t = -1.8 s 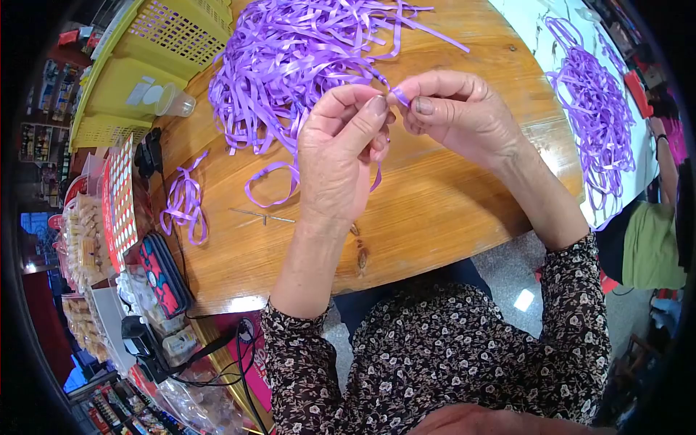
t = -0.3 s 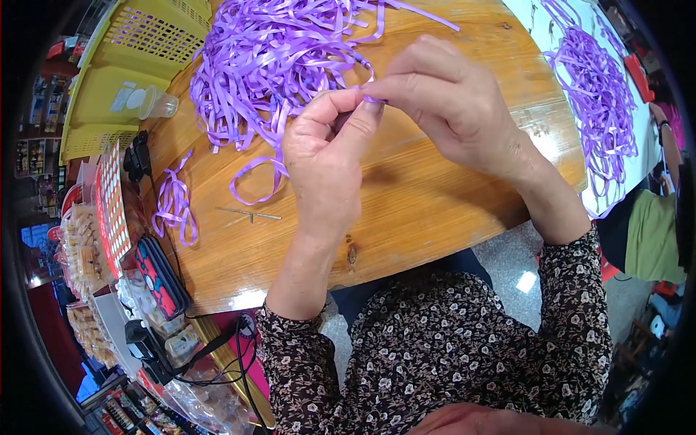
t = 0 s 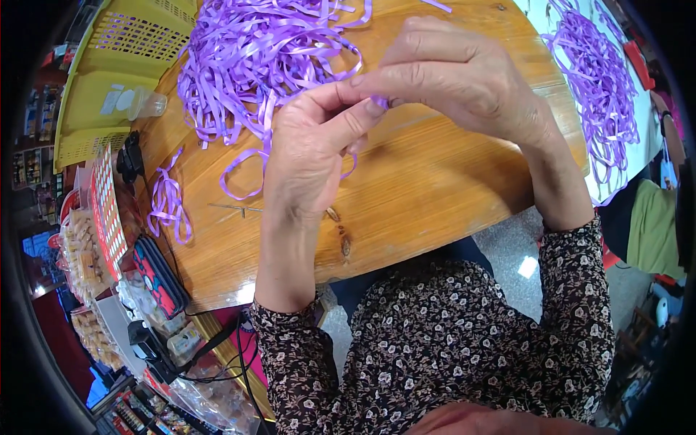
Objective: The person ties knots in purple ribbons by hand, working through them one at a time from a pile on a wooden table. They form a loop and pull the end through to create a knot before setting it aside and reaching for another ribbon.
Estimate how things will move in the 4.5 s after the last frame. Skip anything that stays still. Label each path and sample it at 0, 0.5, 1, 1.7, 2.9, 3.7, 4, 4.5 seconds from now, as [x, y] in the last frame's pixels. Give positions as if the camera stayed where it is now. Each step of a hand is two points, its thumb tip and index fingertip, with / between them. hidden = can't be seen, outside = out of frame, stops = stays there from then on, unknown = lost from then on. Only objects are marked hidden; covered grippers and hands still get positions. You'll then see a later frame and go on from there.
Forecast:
purple satin ribbon: [378, 102] [368, 81] [377, 89] [377, 90] [383, 103] [399, 107] [387, 113] [380, 106]
left hand: [378, 100]/[377, 95] [373, 83]/[367, 81] [373, 102]/[368, 91] [377, 105]/[369, 98] [372, 113]/[369, 102] [382, 117]/[377, 108] [374, 120]/[369, 112] [364, 118]/[359, 110]
right hand: [404, 105]/[375, 82] [415, 82]/[418, 76] [395, 81]/[385, 83] [408, 99]/[396, 80] [404, 109]/[404, 101] [412, 115]/[388, 56] [409, 113]/[395, 93] [425, 101]/[409, 60]

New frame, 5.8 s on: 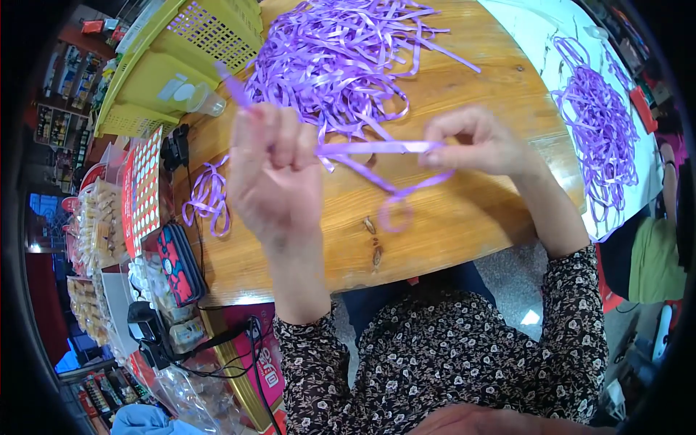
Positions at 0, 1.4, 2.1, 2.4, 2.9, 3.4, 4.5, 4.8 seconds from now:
purple satin ribbon: [381, 147] [377, 117] [377, 140] [376, 149] hidden hidden [373, 142] [362, 150]
left hand: [249, 110]/[256, 112] [351, 124]/[356, 120] [335, 123]/[347, 117] [365, 150]/[361, 124] [414, 113]/[419, 103] [412, 119]/[417, 116] [346, 142]/[353, 143] [327, 130]/[332, 142]
right hand: [433, 172]/[426, 168] [414, 113]/[407, 108] [354, 137]/[367, 130] [368, 134]/[383, 127] [371, 111]/[367, 100] [374, 122]/[371, 110] [396, 148]/[407, 134] [415, 111]/[405, 99]

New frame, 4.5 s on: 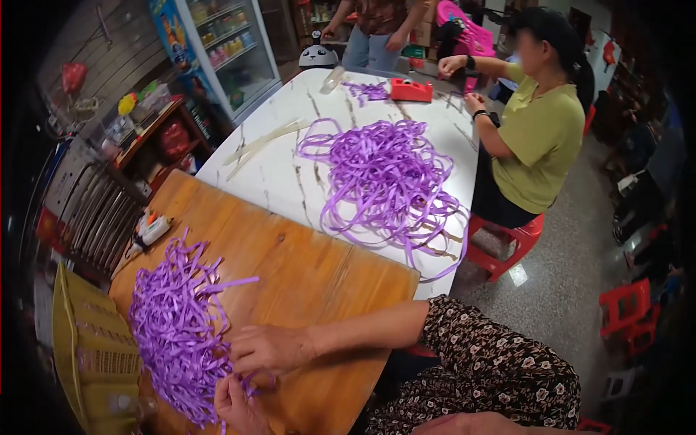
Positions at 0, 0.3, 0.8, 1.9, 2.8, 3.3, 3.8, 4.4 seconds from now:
purple satin ribbon: [244, 381] [243, 389] [233, 381] [246, 385] [233, 370] [238, 372] [241, 375] [268, 390]
left hand: [233, 386]/[237, 382] [218, 385]/[226, 390] [228, 379]/[228, 376] [233, 380]/[234, 379] [238, 376]/[234, 370] [240, 378]/[238, 374] [243, 376]/[244, 372] [246, 376]/[247, 373]
right hand: [255, 382]/[251, 372] [246, 346]/[233, 348] [248, 366]/[228, 369] [256, 385]/[253, 388] [248, 369]/[233, 371] [246, 372]/[236, 366] [259, 370]/[241, 371] [267, 378]/[244, 378]

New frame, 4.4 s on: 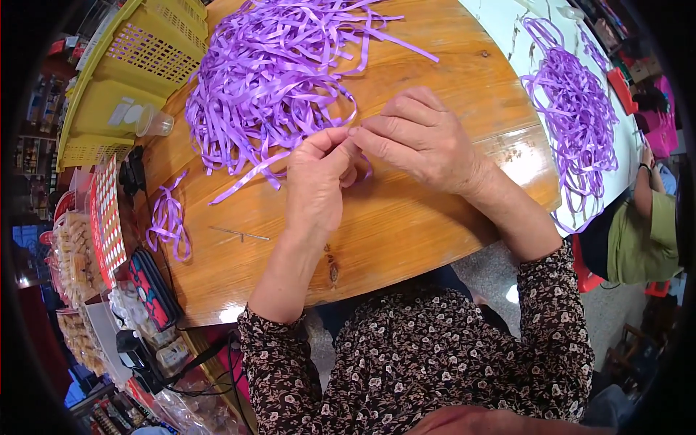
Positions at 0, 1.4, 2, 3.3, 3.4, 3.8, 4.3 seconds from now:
purple satin ribbon: [367, 169] [359, 129] [360, 128] [363, 128] [364, 129] [371, 130] [371, 127]
left hand: [353, 134]/[355, 132] [357, 134]/[354, 130] [351, 140]/[355, 126] [358, 136]/[363, 129] [357, 136]/[362, 129] [364, 143]/[364, 127] [358, 140]/[359, 130]
right hand: [386, 154]/[363, 130] [374, 130]/[373, 127] [379, 124]/[371, 128] [384, 134]/[384, 127] [387, 132]/[387, 128] [386, 126]/[387, 121] [388, 118]/[387, 114]

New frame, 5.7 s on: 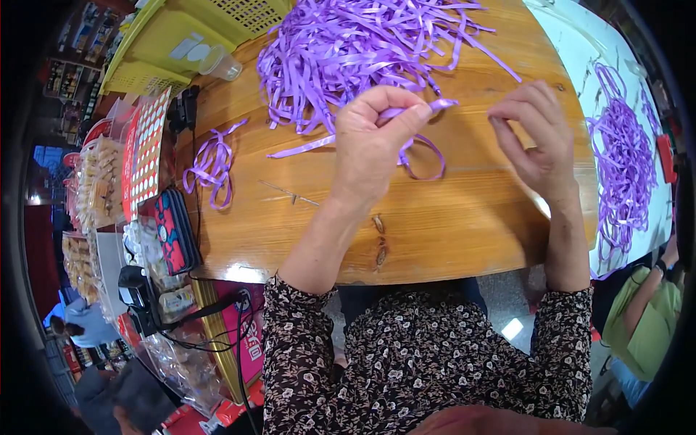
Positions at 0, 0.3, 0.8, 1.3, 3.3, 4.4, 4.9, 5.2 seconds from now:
purple satin ribbon: [411, 139] [433, 133] [456, 112] [459, 108] [497, 87] [499, 132] [497, 132] [503, 89]
left hand: [433, 110]/[430, 111] [457, 135]/[451, 134] [462, 123]/[457, 123] [469, 122]/[466, 121] [476, 115]/[463, 111] [494, 127]/[482, 129] [495, 127]/[476, 134] [480, 107]/[470, 105]
right hand: [503, 120]/[502, 110] [485, 130]/[476, 99] [490, 124]/[477, 106] [495, 120]/[485, 111] unknown

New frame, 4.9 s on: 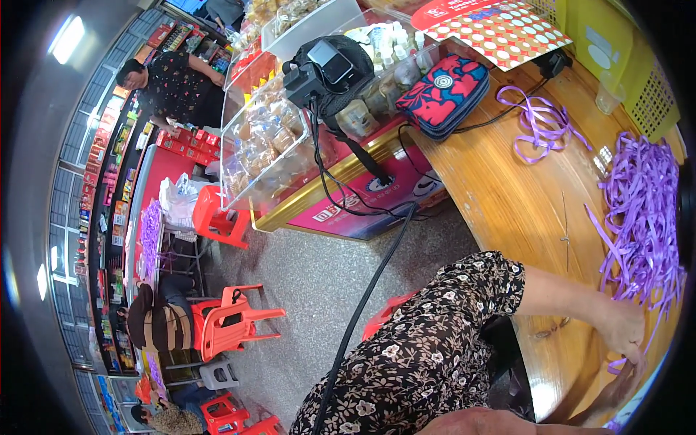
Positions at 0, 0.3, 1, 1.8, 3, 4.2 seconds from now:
purple satin ribbon: [620, 362] [645, 355] hidden [648, 324] [632, 325] [613, 349]
left hand: [627, 362]/[618, 349] [635, 346]/[634, 336] [657, 287]/[655, 280] [668, 205]/[671, 206] [667, 258]/[676, 251] [634, 332]/[653, 313]

